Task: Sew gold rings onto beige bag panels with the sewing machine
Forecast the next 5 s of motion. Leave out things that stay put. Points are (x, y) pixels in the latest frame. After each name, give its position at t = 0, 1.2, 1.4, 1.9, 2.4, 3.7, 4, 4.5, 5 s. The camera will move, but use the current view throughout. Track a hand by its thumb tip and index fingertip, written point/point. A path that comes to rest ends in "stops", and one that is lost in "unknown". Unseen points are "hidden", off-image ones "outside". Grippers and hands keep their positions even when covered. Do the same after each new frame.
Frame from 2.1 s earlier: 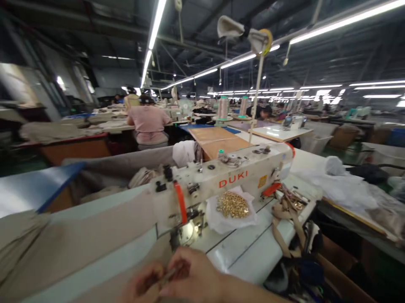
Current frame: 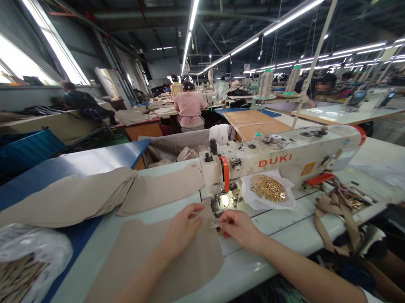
beige bag panel: (158, 257) (165, 267) (166, 266) (166, 263) (166, 262) (167, 260) (165, 264) (164, 267) (178, 244)
short beige fabric loop: (214, 226) (211, 210) (212, 210) (212, 211) (212, 211) (212, 211) (212, 211) (213, 211) (219, 202)
small gold ring: (219, 225) (215, 211) (217, 212) (217, 214) (218, 214) (217, 213) (216, 213) (217, 214) hidden
left hand: (202, 220)/(205, 211) (211, 219)/(214, 226) (210, 219)/(214, 224) (211, 218)/(214, 224) (210, 218)/(214, 223) (213, 217)/(216, 220) (212, 220)/(217, 221) (213, 220)/(219, 219) (220, 205)/(224, 205)
right hand: (220, 227)/(221, 229) (215, 217)/(215, 221) (220, 216)/(217, 222) (222, 225)/(219, 225) (218, 235)/(219, 235) (216, 235)/(216, 235) (217, 230)/(215, 228) (217, 229)/(218, 229) (225, 215)/(223, 213)

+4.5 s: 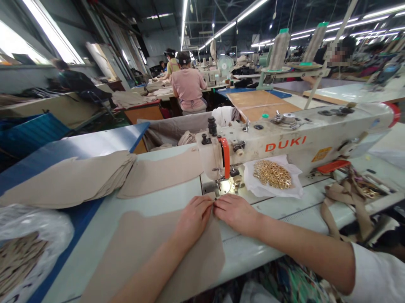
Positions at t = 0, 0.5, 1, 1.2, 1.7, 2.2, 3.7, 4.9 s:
beige bag panel: (160, 249) (177, 225) (179, 218) (179, 218) (177, 224) (175, 226) (175, 224) hidden
short beige fabric loop: (211, 196) (217, 187) (218, 186) (218, 185) (218, 187) (218, 186) (218, 187) hidden
left hand: (211, 205)/(217, 205) (219, 191)/(223, 191) (218, 188)/(222, 188) (218, 188)/(222, 188) (218, 190)/(223, 189) (216, 196)/(220, 189) (217, 193)/(221, 187) unknown
right hand: (215, 214)/(217, 214) (223, 200)/(222, 198) (223, 196)/(221, 196) (223, 196)/(221, 195) (224, 198)/(221, 196) (223, 203)/(221, 201) (222, 200)/(220, 200) (215, 227)/(206, 218)

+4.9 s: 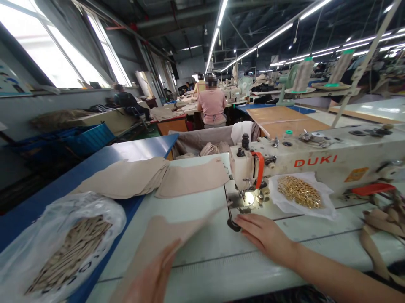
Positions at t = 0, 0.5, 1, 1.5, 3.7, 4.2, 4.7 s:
beige bag panel: (123, 178) (123, 178) (122, 179) (115, 178) (195, 222) stops
short beige fabric loop: hidden hidden hidden hidden (236, 223) (225, 210) (225, 212)
right hand: (244, 233)/(234, 224) (242, 231)/(234, 223) (242, 233)/(234, 224) (242, 235)/(235, 227) (243, 221)/(244, 222) (281, 188)/(280, 192) unknown

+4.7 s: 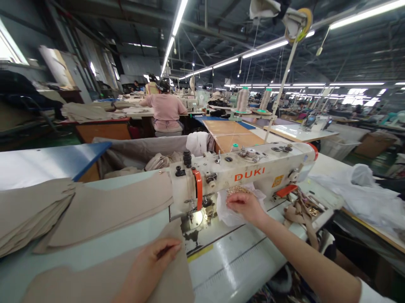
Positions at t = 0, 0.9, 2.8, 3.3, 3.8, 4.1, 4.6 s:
short beige fabric loop: (166, 250) (179, 249) (169, 259) (171, 268) (175, 264) (178, 259) (181, 256)
small gold ring: hidden (184, 246) hidden (175, 265) (179, 262) (181, 257) (185, 252)

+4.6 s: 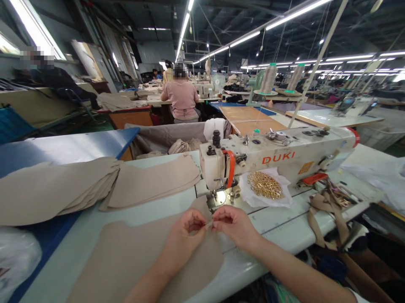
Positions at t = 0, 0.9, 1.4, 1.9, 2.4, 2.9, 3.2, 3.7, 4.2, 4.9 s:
beige bag panel: (146, 257) (152, 263) (155, 270) (154, 273) (155, 272) (156, 269) stops
short beige fabric loop: (209, 224) (217, 221) (211, 208) stops
small gold ring: (213, 221) (222, 220) (215, 207) (215, 206) (216, 211) (220, 211) stops
left hand: (206, 227)/(204, 226) (205, 221)/(206, 210) (208, 221)/(211, 217) (211, 216)/(215, 223) (211, 216)/(215, 222) (212, 215)/(215, 221) (213, 214)/(216, 221) (215, 213)/(217, 218) stops
right hand: (213, 227)/(214, 222) (221, 221)/(221, 224) (215, 216)/(215, 219) (217, 215)/(217, 218) (221, 219)/(220, 222) (228, 228)/(224, 226) (223, 236)/(222, 234) (219, 237)/(218, 236) (219, 237)/(217, 237) (219, 232)/(216, 229)

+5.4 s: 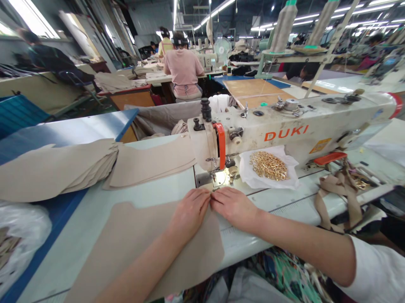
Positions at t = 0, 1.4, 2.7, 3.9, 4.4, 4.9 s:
beige bag panel: (155, 244) (168, 218) (161, 221) (142, 256) (102, 245) (148, 160)
short beige fabric loop: (208, 189) (213, 178) (213, 179) (202, 194) hidden hidden
small gold ring: (214, 190) hidden hidden (209, 198) hidden hidden
left hand: (209, 199)/(215, 197) (213, 180)/(216, 181) (210, 186)/(215, 179) (200, 215)/(205, 200) (73, 265)/(65, 242) (170, 167)/(168, 160)
right hand: (213, 207)/(212, 205) (218, 188)/(216, 187) (218, 195)/(216, 194) (209, 221)/(206, 220) (210, 218)/(201, 214) (212, 213)/(202, 217)

